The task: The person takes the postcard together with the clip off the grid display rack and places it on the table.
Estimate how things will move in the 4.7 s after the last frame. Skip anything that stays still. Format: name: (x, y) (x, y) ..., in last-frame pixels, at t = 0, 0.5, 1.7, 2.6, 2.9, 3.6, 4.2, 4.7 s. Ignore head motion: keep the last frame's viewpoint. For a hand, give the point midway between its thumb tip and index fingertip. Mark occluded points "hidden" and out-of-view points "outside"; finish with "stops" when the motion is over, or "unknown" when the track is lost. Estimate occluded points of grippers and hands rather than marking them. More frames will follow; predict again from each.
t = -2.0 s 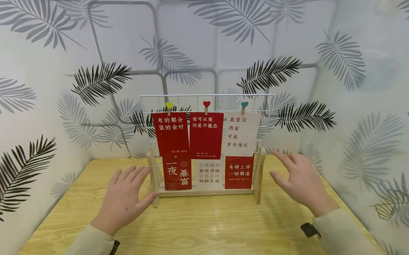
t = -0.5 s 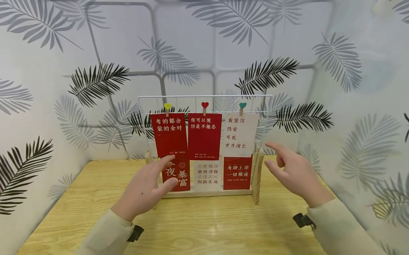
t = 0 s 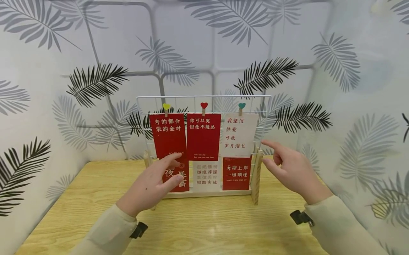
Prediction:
left hand: (186, 162) (191, 163) (205, 155) (214, 149) (215, 149) (221, 146) stops
right hand: (258, 149) (256, 146) (254, 131) (250, 119) (251, 117) (246, 111) (241, 108) (241, 106)

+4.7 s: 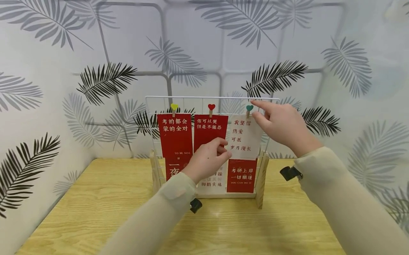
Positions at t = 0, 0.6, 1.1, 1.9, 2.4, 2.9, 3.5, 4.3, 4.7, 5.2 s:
white postcard with red writing: (245, 137) (245, 137) (245, 139) (246, 139) (245, 138) (246, 139) (247, 140) (248, 144) (248, 146) (247, 151)
teal heart clip: (249, 110) (249, 110) (249, 110) (249, 110) (249, 111) (250, 112) (257, 111) (269, 115) (271, 118) (273, 123)
left hand: (229, 147) (230, 144) (232, 144) (232, 145) (231, 145) (230, 145) (232, 147) (232, 151) (233, 153) (231, 157)
right hand: (249, 108) (247, 108) (247, 109) (247, 109) (248, 110) (249, 111) (256, 110) (268, 114) (269, 118) (271, 122)

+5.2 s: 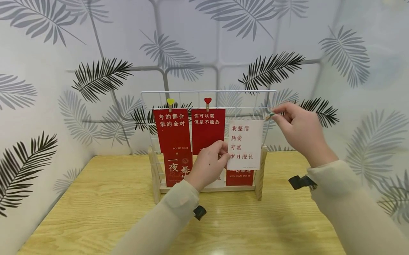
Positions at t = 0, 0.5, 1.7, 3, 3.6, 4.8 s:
white postcard with red writing: (245, 145) (243, 148) (245, 162) (246, 180) (246, 192) (243, 203)
teal heart clip: (270, 116) (273, 122) (278, 138) (276, 156) (276, 164) (274, 176)
left hand: (229, 151) (229, 154) (230, 167) (231, 183) (231, 192) (229, 204)
right hand: (268, 116) (271, 121) (275, 136) (272, 152) (272, 160) (270, 170)

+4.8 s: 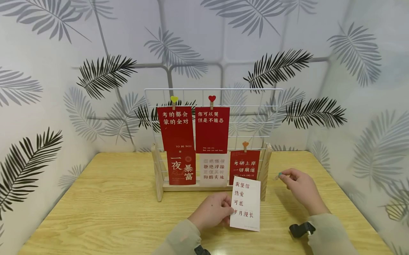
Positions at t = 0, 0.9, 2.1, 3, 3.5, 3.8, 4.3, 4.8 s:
white postcard with red writing: (246, 203) (247, 208) (247, 212) stops
teal heart clip: (279, 176) (277, 185) (272, 191) stops
right hand: (275, 170) (273, 178) (268, 185) (270, 183) (269, 177) (268, 174) (268, 170) (268, 167)

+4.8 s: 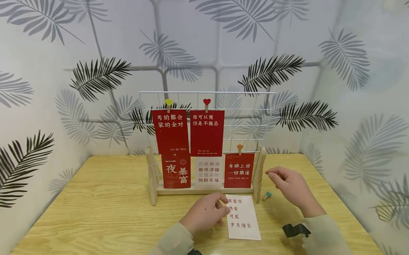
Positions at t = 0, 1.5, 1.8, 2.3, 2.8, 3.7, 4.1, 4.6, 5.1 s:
left hand: (229, 200) (223, 180) (218, 176) (212, 172) (210, 170) (208, 163) (205, 159) (201, 154) (197, 150)
right hand: (263, 169) (247, 160) (245, 157) (242, 152) (243, 148) (241, 141) (238, 137) (231, 129) (226, 122)

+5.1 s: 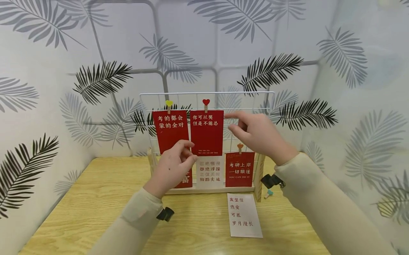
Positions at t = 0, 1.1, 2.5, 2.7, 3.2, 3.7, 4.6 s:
left hand: (198, 150) (194, 142) (197, 136) stops
right hand: (226, 122) (215, 106) (208, 105) stops

